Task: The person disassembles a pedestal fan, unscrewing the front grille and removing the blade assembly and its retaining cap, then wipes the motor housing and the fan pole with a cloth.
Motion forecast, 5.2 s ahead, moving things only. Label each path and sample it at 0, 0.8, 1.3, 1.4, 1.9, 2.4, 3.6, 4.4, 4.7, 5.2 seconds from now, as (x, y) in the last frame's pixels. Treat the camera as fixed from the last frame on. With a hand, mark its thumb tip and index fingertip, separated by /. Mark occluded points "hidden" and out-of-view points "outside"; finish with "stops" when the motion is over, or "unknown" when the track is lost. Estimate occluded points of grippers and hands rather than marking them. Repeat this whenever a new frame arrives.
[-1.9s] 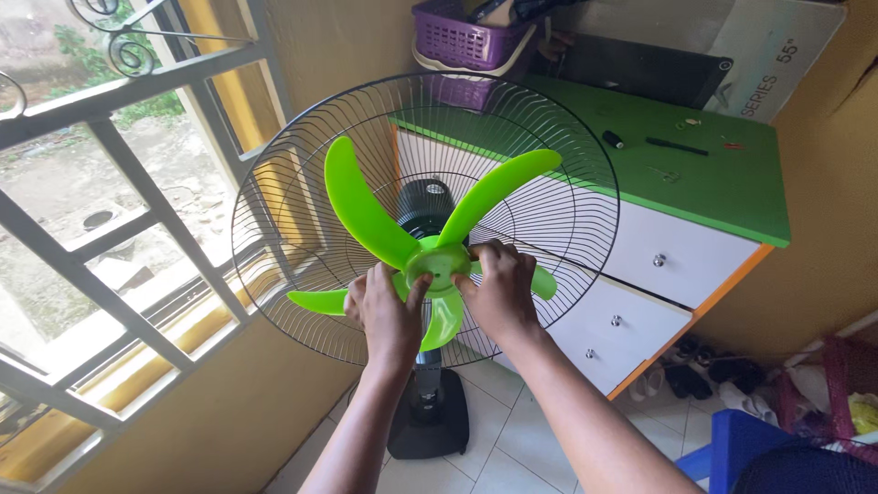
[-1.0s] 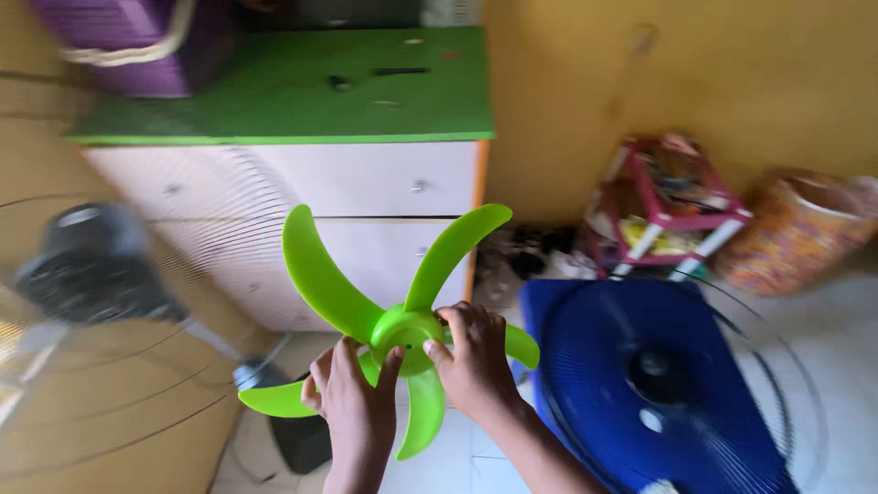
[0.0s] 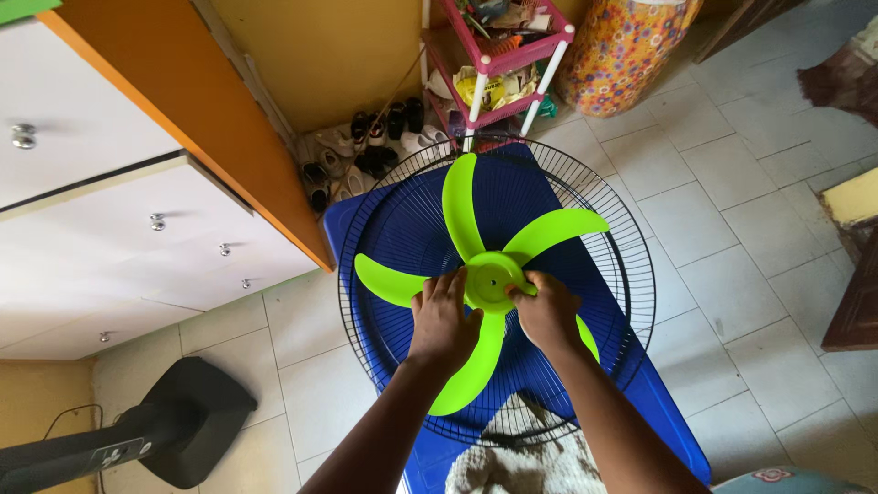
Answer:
green five-blade fan rotor: (492, 281) (487, 278) (457, 281) (457, 281) (457, 281) (457, 281) hidden hidden hidden hidden
left hand: (479, 314)/(463, 266) (466, 316)/(453, 272) (309, 361)/(289, 324) (216, 392)/(193, 357) outside outside outside outside outside outside
right hand: (503, 279)/(523, 267) (504, 271)/(529, 256) (333, 309)/(337, 285) (245, 338)/(241, 312) outside outside unknown

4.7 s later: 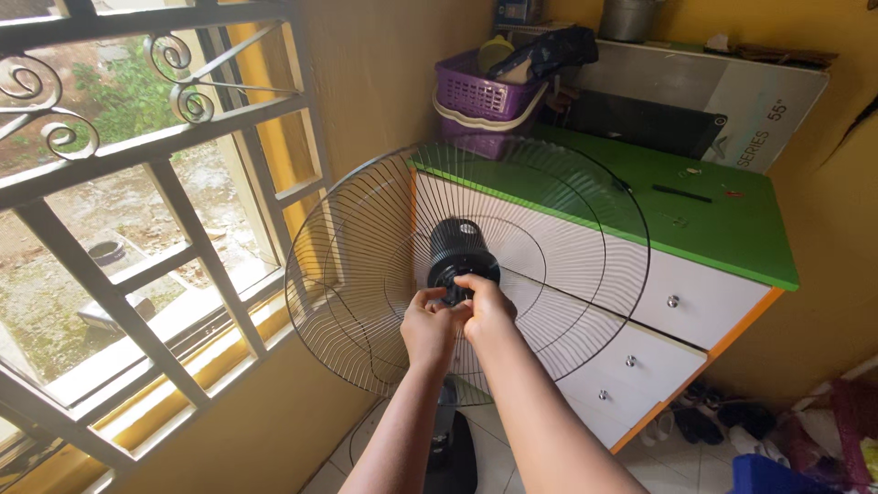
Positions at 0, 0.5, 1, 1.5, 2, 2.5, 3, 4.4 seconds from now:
right hand: (450, 263)/(460, 274) (477, 292)/(475, 294) (489, 307)/(485, 296) (484, 310)/(477, 300) (495, 288)/(488, 276) (514, 305)/(513, 288) (503, 322)/(503, 309) (492, 304)/(484, 302)

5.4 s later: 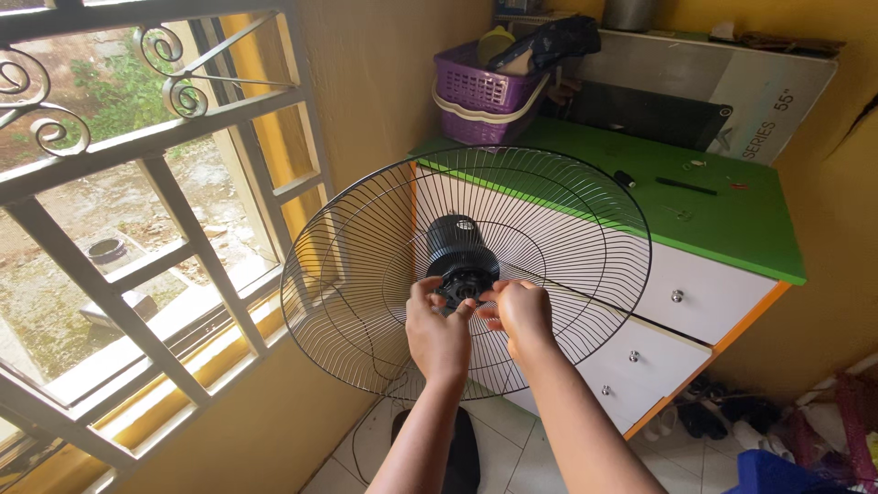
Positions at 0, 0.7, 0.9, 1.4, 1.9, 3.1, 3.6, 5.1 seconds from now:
black lobed lock nut: (465, 290) (464, 292) (464, 292) (462, 288) (457, 289) (459, 291) (461, 289) (465, 317)
left hand: (471, 302)/(440, 287) (468, 304)/(439, 290) (469, 300)/(440, 291) (469, 300)/(449, 302) (467, 300)/(421, 296) (469, 305)/(434, 291) (469, 300)/(447, 298) (466, 322)/(457, 317)
right hand: (507, 295)/(495, 286) (500, 299)/(493, 291) (512, 291)/(499, 279) (498, 305)/(494, 293) (473, 274)/(466, 293) (483, 285)/(477, 292) (488, 278)/(470, 289) (466, 304)/(464, 314)

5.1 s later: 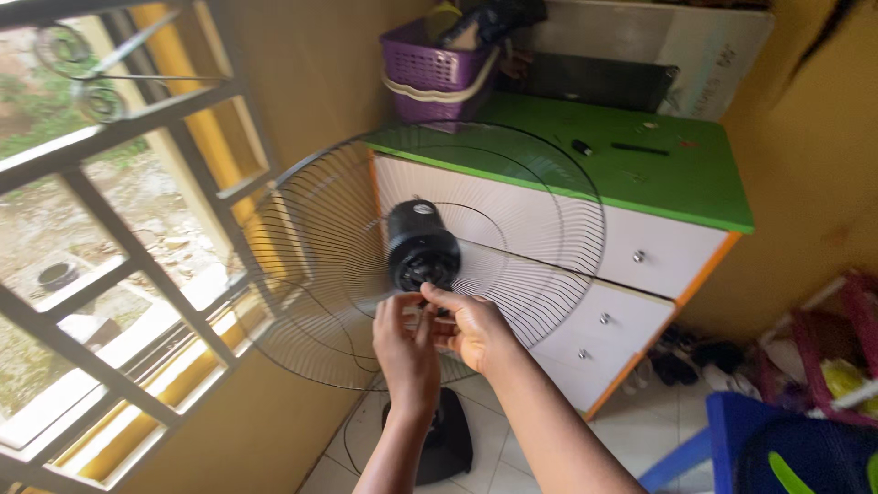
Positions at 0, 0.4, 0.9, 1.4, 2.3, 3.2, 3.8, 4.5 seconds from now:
black wire rear fan grille: (423, 261) (423, 261) (423, 261) (423, 261) (423, 261) (423, 261) (427, 257) (451, 284)
black lobed lock nut: (424, 301) (537, 358) outside outside outside stops
left hand: (429, 306)/(420, 301) (534, 364)/(523, 359) outside outside outside/(792, 485) (436, 297)/(413, 278) (444, 278)/(420, 270) (467, 322)/(435, 284)
right hand: (428, 287)/(429, 298) (550, 369)/(543, 352) outside outside outside (471, 240)/(474, 234) (463, 141)/(472, 125) (514, 129)/(524, 125)

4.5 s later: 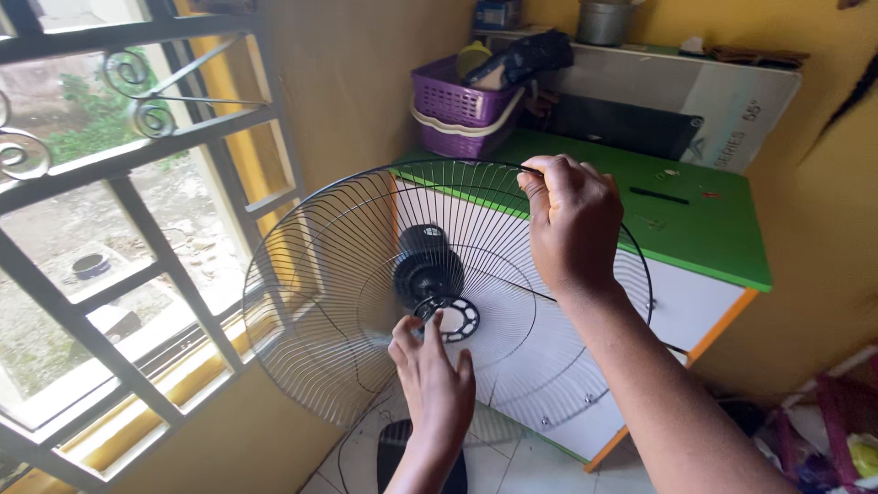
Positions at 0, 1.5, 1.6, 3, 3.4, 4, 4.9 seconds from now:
black wire rear fan grille: (450, 316) outside outside outside outside stops
left hand: (464, 355)/(436, 314) outside outside outside outside (455, 364)/(454, 352) (435, 297)/(400, 276)
right hand: (521, 174)/(530, 171) outside outside outside outside (478, 366)/(483, 359) (439, 264)/(430, 286)

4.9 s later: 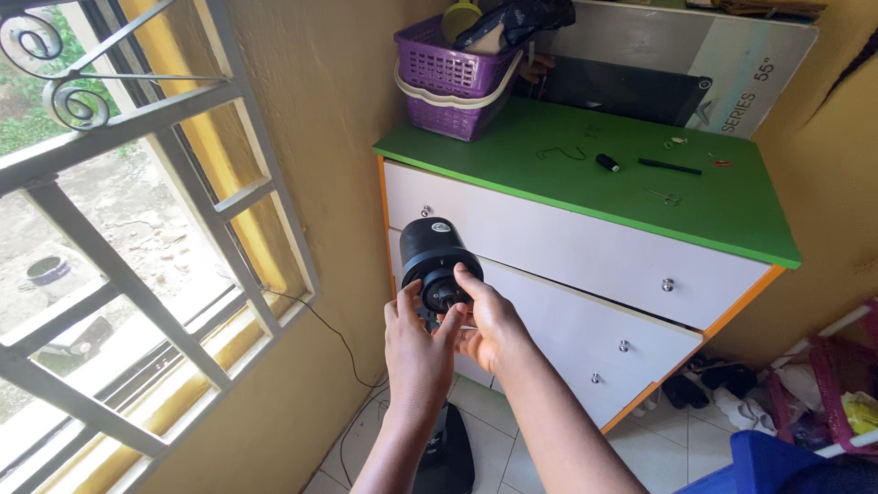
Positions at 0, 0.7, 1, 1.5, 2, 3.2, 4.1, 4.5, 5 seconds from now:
black round spacer ring: (442, 292) (470, 336) (561, 386) outside outside outside outside outside hidden
off-white knitted cloth: outside outside outside outside outside outside outside outside (560, 340)
left hand: (460, 308)/(416, 285) (463, 349)/(449, 337) (549, 399)/(548, 386) outside outside outside outside outside (536, 335)/(538, 311)
right hand: (459, 268)/(447, 291) (474, 312)/(467, 320) (562, 367)/(557, 383) outside outside outside outside outside (575, 355)/(594, 297)

